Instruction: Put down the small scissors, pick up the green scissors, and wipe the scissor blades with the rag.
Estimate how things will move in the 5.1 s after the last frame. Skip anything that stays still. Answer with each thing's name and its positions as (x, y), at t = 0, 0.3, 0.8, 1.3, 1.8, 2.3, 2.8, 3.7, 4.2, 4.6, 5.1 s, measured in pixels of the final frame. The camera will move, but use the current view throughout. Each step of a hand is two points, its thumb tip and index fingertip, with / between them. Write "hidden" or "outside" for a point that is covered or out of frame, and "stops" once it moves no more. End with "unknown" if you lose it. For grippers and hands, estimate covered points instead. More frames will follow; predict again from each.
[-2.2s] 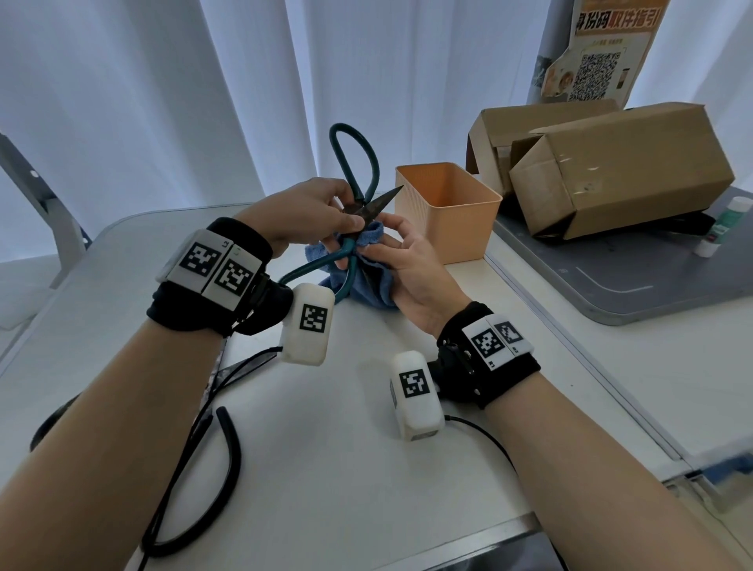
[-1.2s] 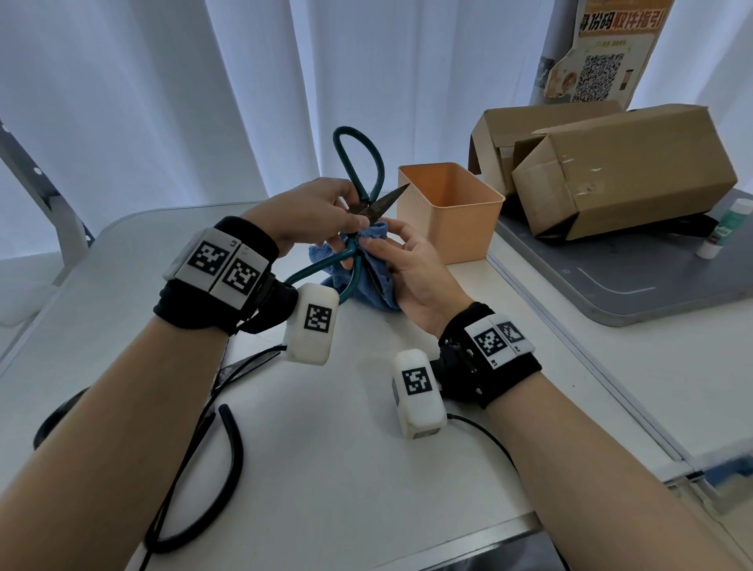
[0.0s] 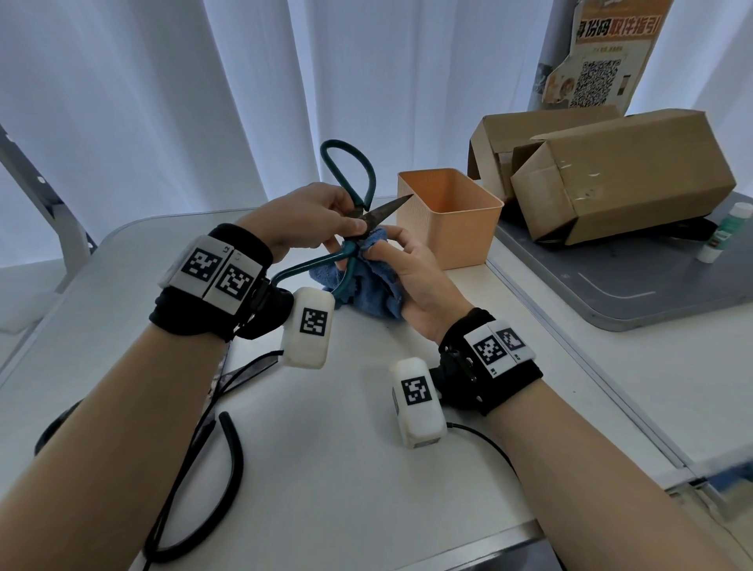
green-handled scissors: (361, 225) (334, 203) (338, 202) (345, 210) (361, 218) (364, 224) (368, 228) (358, 216) (363, 224) stops
blue rag: (368, 281) (363, 275) (364, 278) (382, 247) (369, 266) (372, 274) (371, 280) (372, 271) (371, 282) stops
left hand: (363, 222)/(360, 223) (335, 199)/(331, 199) (339, 201)/(333, 201) (345, 209)/(340, 210) (360, 219)/(356, 217) (363, 226)/(357, 222) (364, 229)/(360, 226) (358, 216)/(354, 214) (367, 223)/(359, 221) stops
right hand: (361, 248)/(367, 235) (385, 220)/(372, 242) (378, 256)/(379, 243) (407, 212)/(399, 207) (376, 235)/(375, 229) (371, 254)/(372, 230) (374, 259)/(369, 235) (379, 234)/(357, 246) (367, 247)/(352, 247) stops

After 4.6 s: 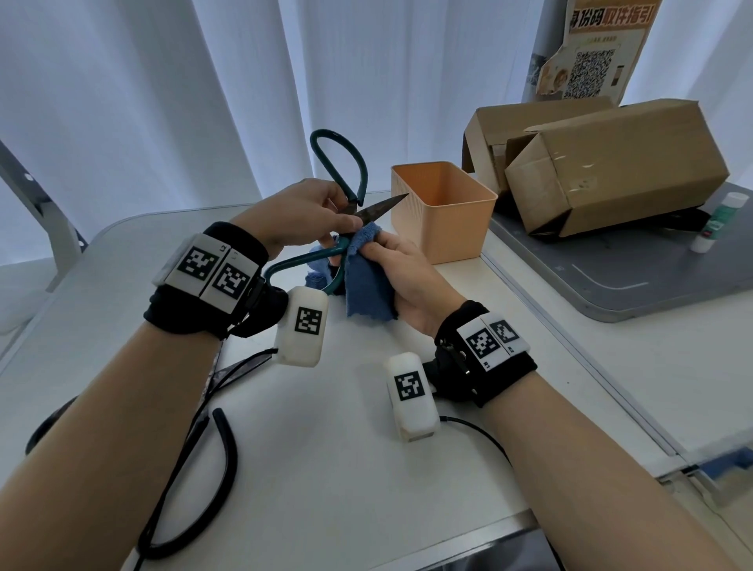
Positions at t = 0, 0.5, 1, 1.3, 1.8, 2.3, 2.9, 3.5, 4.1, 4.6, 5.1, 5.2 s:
left hand: (360, 218)/(351, 216) (360, 218)/(351, 216) (359, 215)/(354, 217) (360, 217)/(354, 222) (359, 218)/(354, 221) (359, 217)/(352, 221) (360, 224)/(352, 225) (359, 225)/(353, 225) (360, 225)/(351, 227) (366, 229)/(360, 231) (368, 229)/(366, 225) (366, 225)/(367, 221)
right hand: (360, 243)/(344, 241) (360, 243)/(345, 243) (355, 235)/(345, 246) (357, 239)/(346, 242) (356, 239)/(345, 244) (356, 242)/(345, 243) (358, 251)/(371, 238) (358, 254)/(368, 237) stops

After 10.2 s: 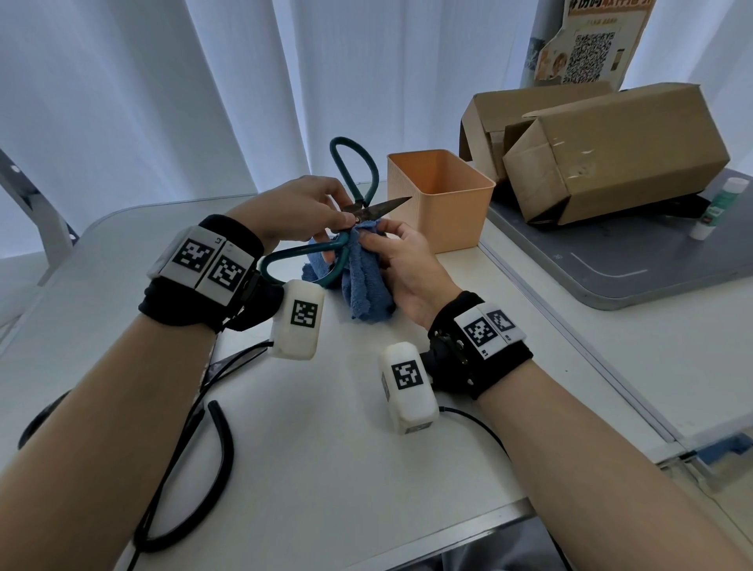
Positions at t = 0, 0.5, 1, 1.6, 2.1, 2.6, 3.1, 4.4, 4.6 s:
green-handled scissors: (361, 214) (362, 216) (362, 215) (363, 215) (363, 215) (362, 218) (356, 212) (312, 157) (342, 189)
blue rag: (361, 276) (361, 277) (363, 277) (363, 277) (363, 278) (362, 279) (361, 272) (371, 254) (361, 256)
left hand: (352, 218)/(352, 216) (354, 218)/(353, 214) (354, 219)/(353, 216) (354, 218)/(352, 215) (354, 219)/(353, 216) (354, 220)/(355, 215) (351, 215)/(349, 212) (305, 158)/(305, 155) (337, 189)/(336, 187)
right hand: (358, 235)/(367, 224) (359, 237)/(366, 220) (362, 237)/(371, 214) (361, 238)/(372, 212) (361, 238)/(370, 213) (363, 244)/(368, 216) (364, 229)/(369, 222) (409, 224)/(427, 222) (390, 211)/(394, 207)

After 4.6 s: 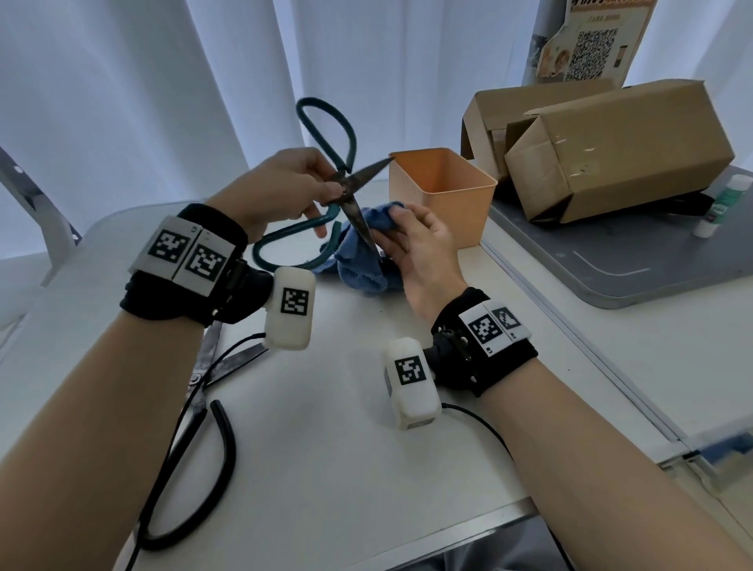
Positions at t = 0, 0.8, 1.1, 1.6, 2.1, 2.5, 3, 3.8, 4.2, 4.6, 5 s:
green-handled scissors: (344, 188) (352, 203) (353, 198) (349, 194) (343, 189) (336, 185) (333, 182) (327, 176) stops
blue rag: (362, 255) (354, 266) (355, 268) (356, 268) (357, 271) (356, 272) (357, 271) (358, 272) (358, 272) (360, 272) (369, 251)
left hand: (338, 188)/(337, 186) (350, 203)/(347, 197) (345, 197)/(346, 194) (343, 195)/(343, 190) (335, 191)/(337, 187) (328, 188)/(330, 180) (324, 186)/(326, 179) (316, 181)/(318, 173) stops
right hand: (392, 210)/(396, 206) (361, 232)/(371, 210) (360, 228)/(370, 214) (357, 233)/(369, 212) (352, 231)/(363, 220) (350, 234)/(358, 223) (351, 239)/(359, 220) (352, 245)/(363, 221) (352, 244)/(362, 221) (353, 249)/(360, 222) (401, 215)/(387, 203)

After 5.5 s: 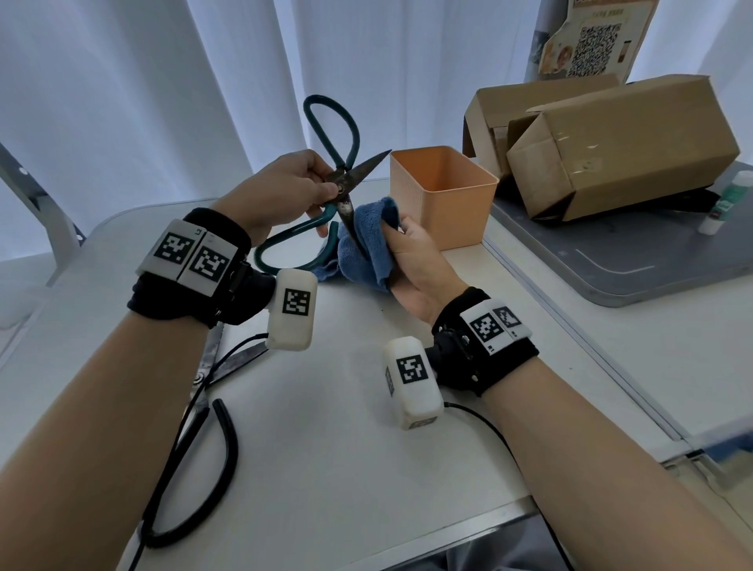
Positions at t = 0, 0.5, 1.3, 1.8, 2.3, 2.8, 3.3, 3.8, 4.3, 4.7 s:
green-handled scissors: (342, 186) (355, 200) (356, 201) (351, 197) (341, 189) (331, 182) (327, 179) (318, 173) (358, 199) (365, 203)
blue rag: (365, 245) (363, 264) (364, 264) (363, 263) (362, 261) (361, 262) (361, 263) (374, 248) (367, 252) (371, 255)
left hand: (332, 187)/(336, 183) (348, 201)/(347, 195) (349, 205)/(349, 198) (343, 198)/(343, 193) (332, 190)/(333, 185) (324, 183)/(325, 177) (321, 181)/(320, 176) (312, 174)/(315, 170) (351, 201)/(351, 197) (360, 205)/(360, 202)
right hand: (367, 221)/(367, 217) (364, 243)/(366, 216) (362, 242)/(366, 209) (359, 240)/(361, 215) (360, 239)/(361, 218) (358, 242)/(360, 218) (355, 239)/(361, 223) (399, 212)/(398, 208) (369, 231)/(374, 214) (372, 229)/(380, 214)

